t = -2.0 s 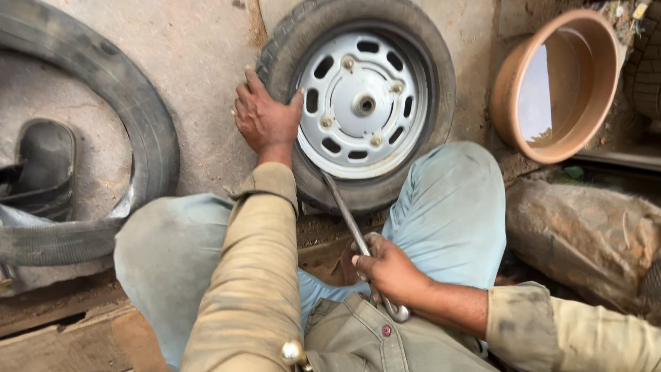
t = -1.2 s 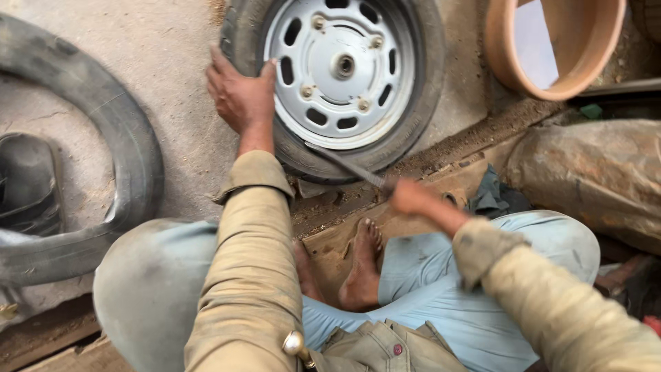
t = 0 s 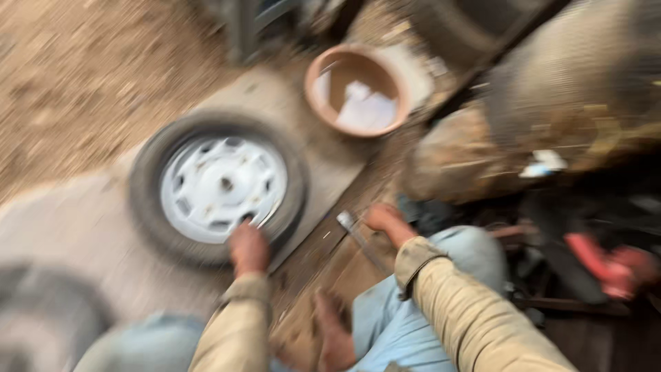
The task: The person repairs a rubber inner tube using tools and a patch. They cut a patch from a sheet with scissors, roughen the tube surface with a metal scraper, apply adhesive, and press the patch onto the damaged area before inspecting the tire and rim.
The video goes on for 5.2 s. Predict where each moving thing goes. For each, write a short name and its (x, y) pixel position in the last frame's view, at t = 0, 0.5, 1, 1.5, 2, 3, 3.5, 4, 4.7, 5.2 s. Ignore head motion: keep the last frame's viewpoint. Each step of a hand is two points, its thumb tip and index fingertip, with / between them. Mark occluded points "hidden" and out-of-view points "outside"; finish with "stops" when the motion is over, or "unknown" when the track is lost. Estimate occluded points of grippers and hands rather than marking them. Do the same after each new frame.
scooter wheel with tire: (220, 186) (214, 188) (216, 200) stops
yellow plastic tube packet: hidden hidden hidden (257, 173) (254, 140) (155, 187) (178, 212) (166, 236) (176, 229) (181, 227)
metal scissors: (381, 242) (381, 242) (381, 242) (381, 242) (402, 252) (444, 271) (372, 203) (229, 315) (193, 288) (190, 281)
left hand: (258, 235)/(256, 235) (279, 243)/(253, 227) (275, 216)/(235, 193) (224, 188)/(233, 182) (180, 186)/(197, 169) (145, 227)/(146, 216) (157, 253)/(154, 258) (159, 278)/(159, 275) (168, 277)/(173, 270) (172, 280)/(176, 273)

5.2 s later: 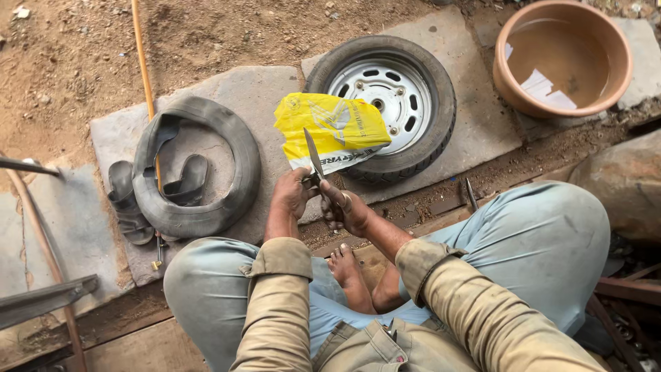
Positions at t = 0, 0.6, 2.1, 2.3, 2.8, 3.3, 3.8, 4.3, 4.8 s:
yellow plastic tube packet: (330, 131) (320, 133) (343, 166) (350, 161) (333, 156) (344, 144) (364, 131) (345, 145) (350, 150)
metal scissors: (320, 176) (331, 212) hidden hidden hidden hidden hidden hidden hidden
torn yellow plastic strip: hidden hidden hidden hidden (486, 93) (437, 125) outside stops
left hand: (309, 169)/(312, 167) (283, 155)/(288, 152) (334, 156)/(327, 147) (338, 157)/(333, 164) (312, 154)/(308, 160) (319, 143)/(312, 142) (343, 133)/(329, 136) (340, 144)/(319, 151) (336, 152)/(328, 151)
right hand: (328, 178)/(328, 205) (331, 229)/(346, 248) (333, 143)/(333, 137) (344, 123)/(342, 121) (516, 60)/(510, 61) (468, 103)/(469, 102) (541, 39)/(534, 38) (366, 139)/(366, 127) (362, 181)/(359, 175)

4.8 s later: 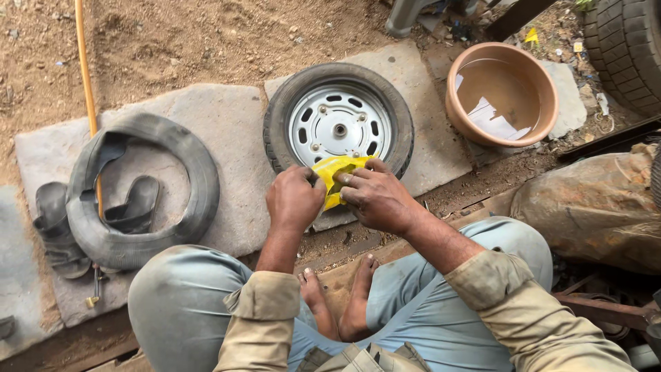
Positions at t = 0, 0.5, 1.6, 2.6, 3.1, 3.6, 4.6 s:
yellow plastic tube packet: (339, 176) (342, 182) (351, 187) (300, 148) (212, 106) (213, 96) (213, 87)
new flat grey inner tube: hidden hidden hidden (380, 168) (381, 134) (366, 130) (348, 109)
left hand: (325, 178)/(315, 176) (313, 177)/(309, 179) (296, 159)/(291, 165) (234, 157)/(240, 157) (194, 169)/(197, 163) (203, 162)/(208, 152) (204, 156)/(211, 147)
right hand: (351, 206)/(348, 201) (346, 213)/(352, 210) (349, 188)/(348, 173) (375, 166)/(367, 149) (401, 147)/(391, 131) (383, 153)/(377, 129) (367, 139)/(363, 117)

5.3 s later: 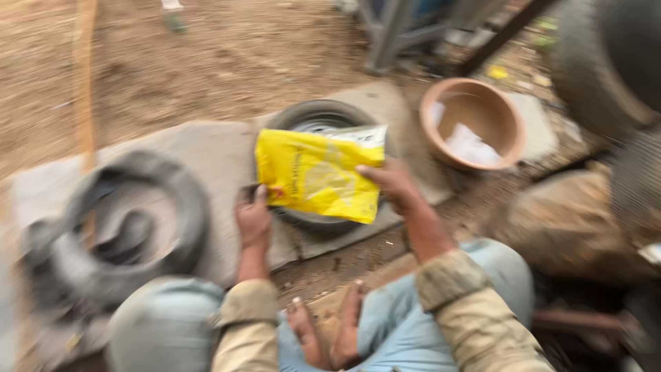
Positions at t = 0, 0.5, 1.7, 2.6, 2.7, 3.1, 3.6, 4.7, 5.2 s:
yellow plastic tube packet: (320, 173) outside hidden hidden hidden hidden hidden hidden hidden
new flat grey inner tube: (354, 154) (362, 161) (362, 161) (362, 161) (362, 161) (362, 161) (362, 161) (354, 161) (339, 122)
orange air hose with inflator nozzle: (86, 134) (86, 134) (86, 134) (56, 244) (18, 224) (32, 101) (273, 129) (260, 172) (296, 164)
old torn black inner tube: (129, 229) (129, 229) (144, 212) (152, 206) stops
left hand: (258, 187)/(260, 186) (260, 173)/(255, 170) (83, 268)/(88, 267) (73, 279)/(53, 285) (42, 276)/(25, 285) (85, 158)/(79, 162) (298, 195)/(291, 196) (363, 174)/(356, 172) (318, 74)/(314, 78)
right hand: (363, 162)/(353, 159) (656, 77)/outside (383, 213)/(385, 206) (373, 219)/(375, 212) (369, 218)/(372, 210) (357, 201)/(354, 192) (350, 174)/(335, 179) (326, 256)/(325, 245) (384, 143)/(373, 134)

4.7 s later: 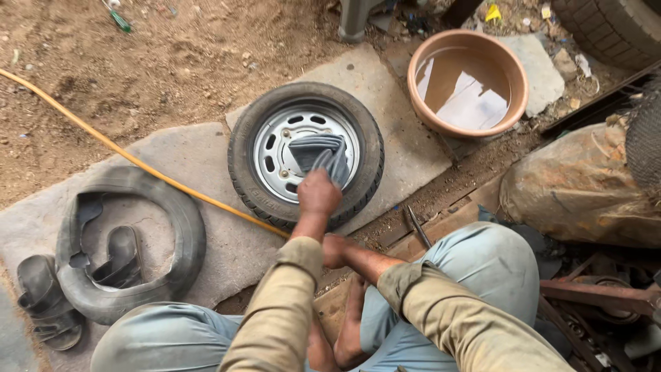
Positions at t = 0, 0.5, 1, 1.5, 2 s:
new flat grey inner tube: (321, 158) (275, 138) (259, 144) (240, 117) (251, 151)
orange air hose with inflator nozzle: (212, 202) (179, 255) stops
left hand: (332, 173)/(324, 171) (225, 97)/(224, 102) (158, 146)/(150, 154) (123, 138)/(109, 155) (165, 130)/(158, 133)
right hand: (312, 261)/(311, 248) (331, 154)/(322, 138) (326, 165)/(311, 150) (352, 104)/(342, 94) (319, 178)/(302, 170)

